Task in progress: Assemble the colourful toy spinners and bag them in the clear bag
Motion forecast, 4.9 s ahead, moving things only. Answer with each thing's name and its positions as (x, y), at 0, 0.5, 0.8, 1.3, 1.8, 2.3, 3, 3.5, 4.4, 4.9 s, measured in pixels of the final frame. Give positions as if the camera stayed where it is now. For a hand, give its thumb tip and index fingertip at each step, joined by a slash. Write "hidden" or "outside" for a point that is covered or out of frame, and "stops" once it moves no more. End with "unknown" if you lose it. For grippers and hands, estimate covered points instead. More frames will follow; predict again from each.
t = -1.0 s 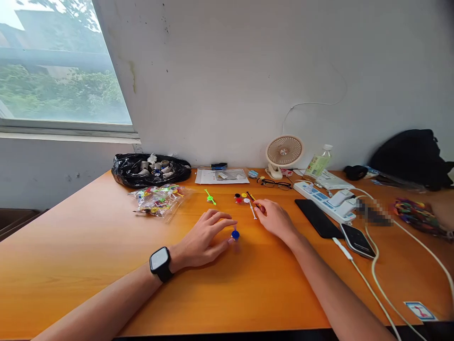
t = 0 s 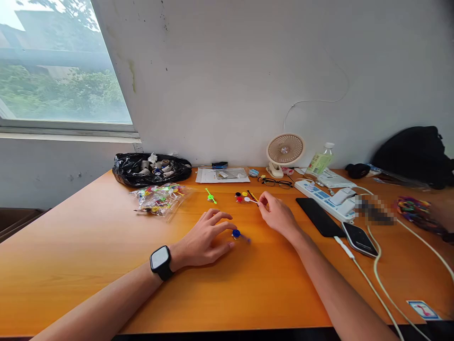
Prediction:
blue toy spinner: (236, 233) (236, 233) (236, 233) (236, 233) (239, 232) (211, 204) stops
white spinner stick: (255, 202) (253, 203) (253, 202) (256, 200) (254, 199) (253, 203) (249, 204) (244, 210) (223, 225) (224, 234)
white spinner hub: (247, 199) (247, 199) (247, 199) (247, 199) (247, 199) (246, 202) (240, 206) (224, 218) (227, 222) (226, 237)
right hand: (260, 203)/(260, 204) (259, 204)/(259, 205) (260, 203)/(259, 204) (264, 204)/(260, 201) (260, 203)/(256, 203) (259, 205)/(255, 205) (252, 204)/(250, 206) (250, 205)/(247, 208) (229, 219)/(231, 221) (231, 236)/(228, 231)

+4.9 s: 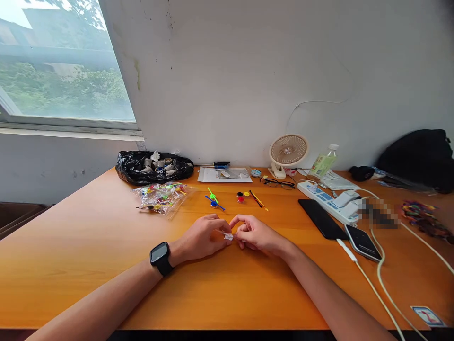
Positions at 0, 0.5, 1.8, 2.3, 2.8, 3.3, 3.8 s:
red spinner hub: (240, 199) (240, 199) (240, 199) (240, 199) (240, 199) (240, 199) (248, 206)
left hand: (232, 240)/(232, 236) (230, 241)/(231, 239) (211, 214)/(203, 224) stops
right hand: (233, 236)/(230, 230) (230, 231)/(232, 228) (264, 202)/(263, 201) (264, 205)/(264, 208) (263, 197)/(263, 199) (263, 200)/(261, 202) (271, 201)/(266, 203)

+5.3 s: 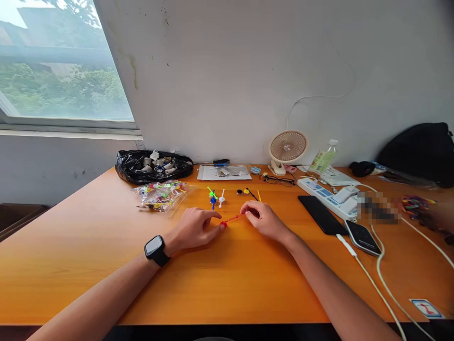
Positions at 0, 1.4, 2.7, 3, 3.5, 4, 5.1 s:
red spinner stick: (233, 219) (220, 225) (226, 224) stops
yellow spinner stick: (259, 196) (259, 196) (259, 196) (259, 196) (259, 198) (259, 198) (249, 193)
left hand: (222, 226)/(221, 220) (221, 228)/(227, 229) (215, 210)/(219, 207) (203, 208)/(209, 210) (203, 213)/(207, 217) stops
right hand: (246, 212)/(242, 216) (236, 228)/(235, 234) (258, 191)/(258, 198) (261, 201)/(261, 198) (265, 202)/(264, 201) (266, 201)/(264, 202) (258, 200)/(253, 201)

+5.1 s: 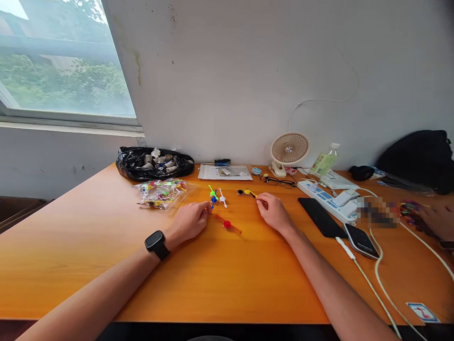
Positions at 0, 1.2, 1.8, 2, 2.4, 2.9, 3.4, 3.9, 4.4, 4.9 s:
red spinner stick: (227, 224) (229, 221) (230, 211) stops
red spinner hub: (227, 224) (229, 221) (230, 212) stops
yellow spinner stick: (252, 193) (254, 232) (233, 228) (231, 220) (231, 206) (233, 203) (228, 209) (227, 226) stops
yellow spinner hub: (247, 191) (249, 240) (219, 241) (219, 241) (219, 241) (222, 236) (225, 232) (227, 228) stops
left hand: (204, 211)/(209, 215) (225, 236)/(236, 237) (231, 246)/(237, 223) (226, 229)/(233, 218) (225, 219)/(229, 219) (227, 230)/(232, 233) (222, 227)/(229, 232) (227, 229)/(230, 225) (225, 227)/(230, 229) (227, 232)/(229, 234)
right hand: (259, 200)/(254, 202) (255, 220)/(266, 223) (245, 228)/(243, 236) (247, 223)/(243, 228) (242, 215)/(238, 215) (242, 209)/(242, 206) (238, 212)/(238, 211) (232, 223)/(231, 224) (235, 229)/(233, 231) (235, 228)/(233, 232)

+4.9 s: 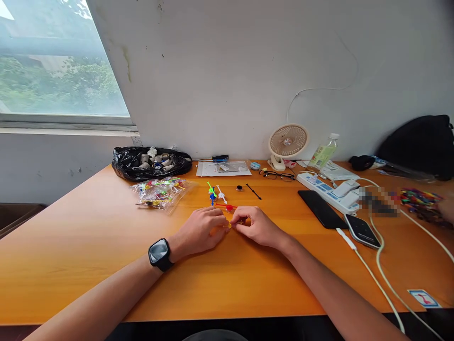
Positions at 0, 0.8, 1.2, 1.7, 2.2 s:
left hand: (226, 228)/(228, 230) (227, 225)/(230, 224) (217, 209)/(222, 212) (218, 209)/(222, 210) (220, 212)/(224, 213)
right hand: (234, 224)/(232, 228) (235, 216)/(233, 217) (238, 205)/(238, 216) (249, 193)/(250, 207) (241, 202)/(242, 211)

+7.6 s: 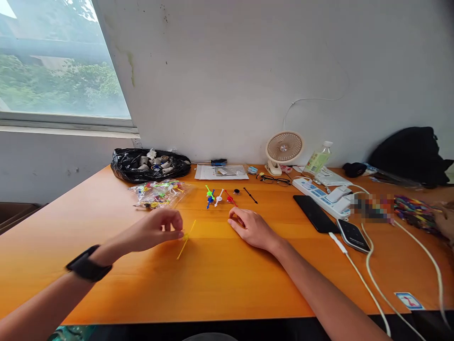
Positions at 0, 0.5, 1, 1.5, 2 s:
yellow spinner stick: (187, 240) (211, 220) hidden hidden hidden
left hand: (180, 232)/(175, 230) (196, 155)/(207, 158) (177, 162)/(186, 161) (234, 228)/(237, 202) (218, 197)/(224, 198)
right hand: (231, 221)/(231, 221) (208, 232)/(206, 200) (193, 226)/(186, 198) (251, 199)/(244, 199) (239, 200)/(234, 189)

